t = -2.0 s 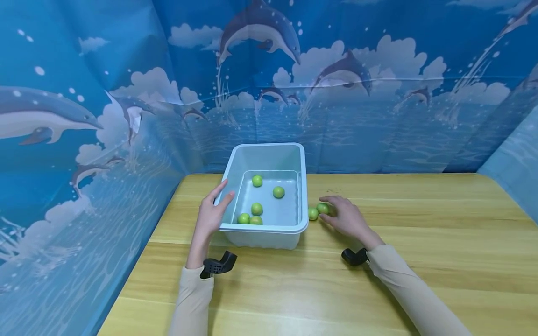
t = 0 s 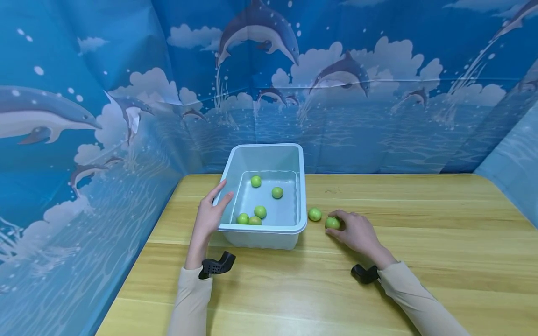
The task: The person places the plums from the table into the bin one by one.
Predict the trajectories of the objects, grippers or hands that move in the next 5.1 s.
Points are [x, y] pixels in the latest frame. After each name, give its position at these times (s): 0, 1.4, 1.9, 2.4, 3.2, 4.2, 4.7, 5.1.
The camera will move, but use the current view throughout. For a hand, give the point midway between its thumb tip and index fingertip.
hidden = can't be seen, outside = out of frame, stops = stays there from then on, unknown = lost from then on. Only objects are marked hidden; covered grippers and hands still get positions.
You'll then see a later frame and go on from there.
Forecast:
green plum: [332, 223] [334, 219] [335, 218] [335, 214] [331, 209] [317, 206] [307, 206] [298, 205]
right hand: [337, 223] [335, 218] [335, 217] [335, 213] [330, 208] [317, 205] [308, 205] [299, 205]

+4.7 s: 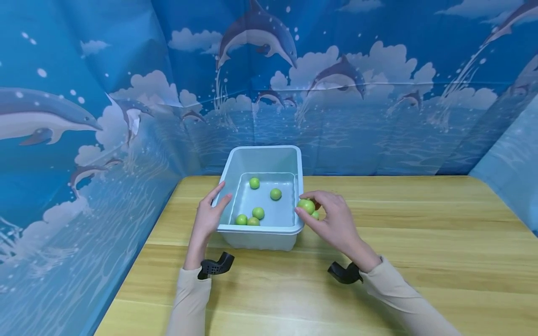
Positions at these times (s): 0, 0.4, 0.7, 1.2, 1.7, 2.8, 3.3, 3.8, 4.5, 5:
green plum: [306, 206] [297, 205] [293, 206] [289, 205] hidden [265, 220] stops
right hand: [307, 205] [298, 205] [294, 207] [290, 206] [304, 195] [321, 212] [317, 215] [320, 218] [325, 220] [326, 214]

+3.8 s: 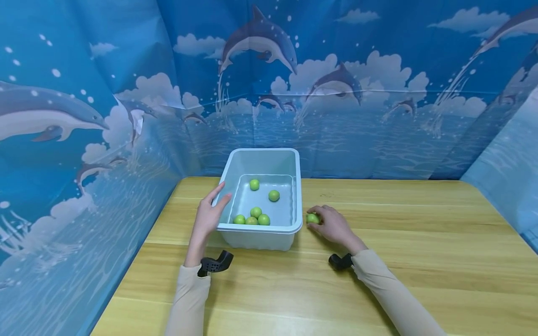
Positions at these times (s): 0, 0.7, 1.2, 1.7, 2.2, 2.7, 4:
green plum: [312, 219] [318, 221] [321, 216] [321, 209] [322, 198] [308, 196] [276, 224]
right hand: [317, 219] [322, 221] [323, 215] [323, 207] [324, 197] [311, 194] unknown

